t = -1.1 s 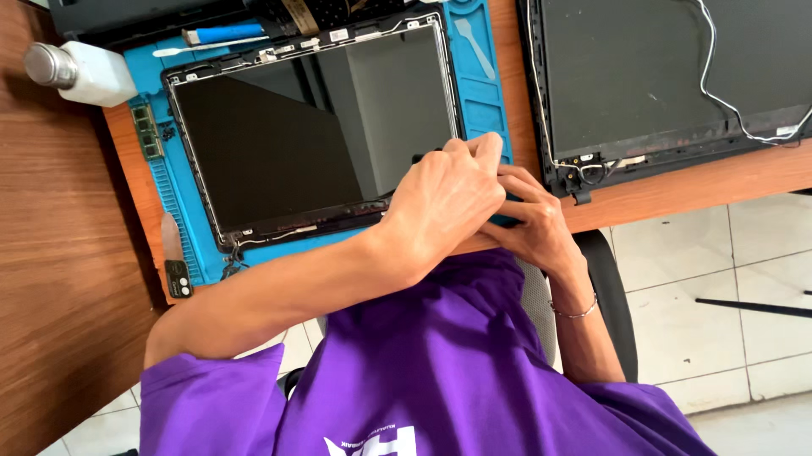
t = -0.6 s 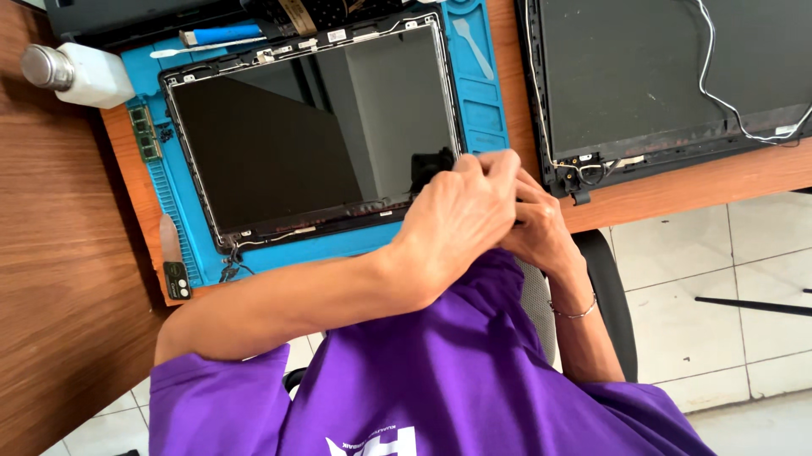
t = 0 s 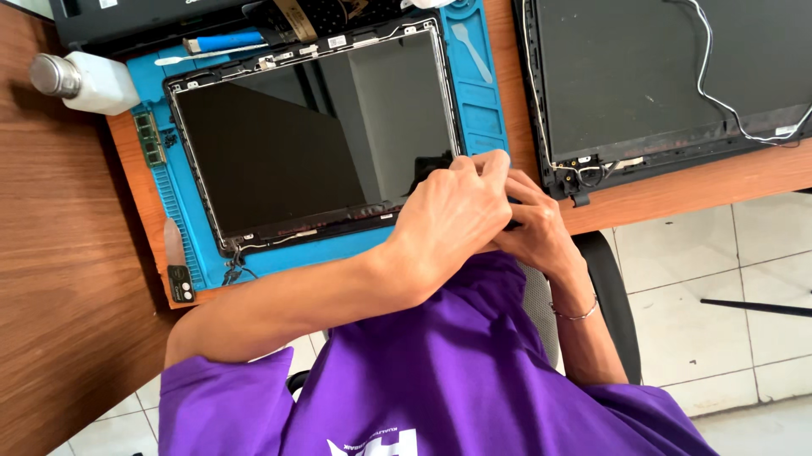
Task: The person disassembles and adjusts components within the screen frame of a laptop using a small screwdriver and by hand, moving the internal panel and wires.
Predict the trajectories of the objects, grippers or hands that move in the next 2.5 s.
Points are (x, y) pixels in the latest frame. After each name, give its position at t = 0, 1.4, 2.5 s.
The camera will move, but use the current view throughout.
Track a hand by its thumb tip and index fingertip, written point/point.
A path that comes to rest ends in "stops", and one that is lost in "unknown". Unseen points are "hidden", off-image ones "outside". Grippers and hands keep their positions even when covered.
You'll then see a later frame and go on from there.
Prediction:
small yellow-green screwdriver: hidden (429, 188) (198, 217)
left hand: (459, 202)/(459, 184) (423, 193)/(412, 189) (194, 221)/(197, 208)
right hand: (475, 232)/(481, 208) (472, 214)/(474, 194) (458, 130)/(465, 95)

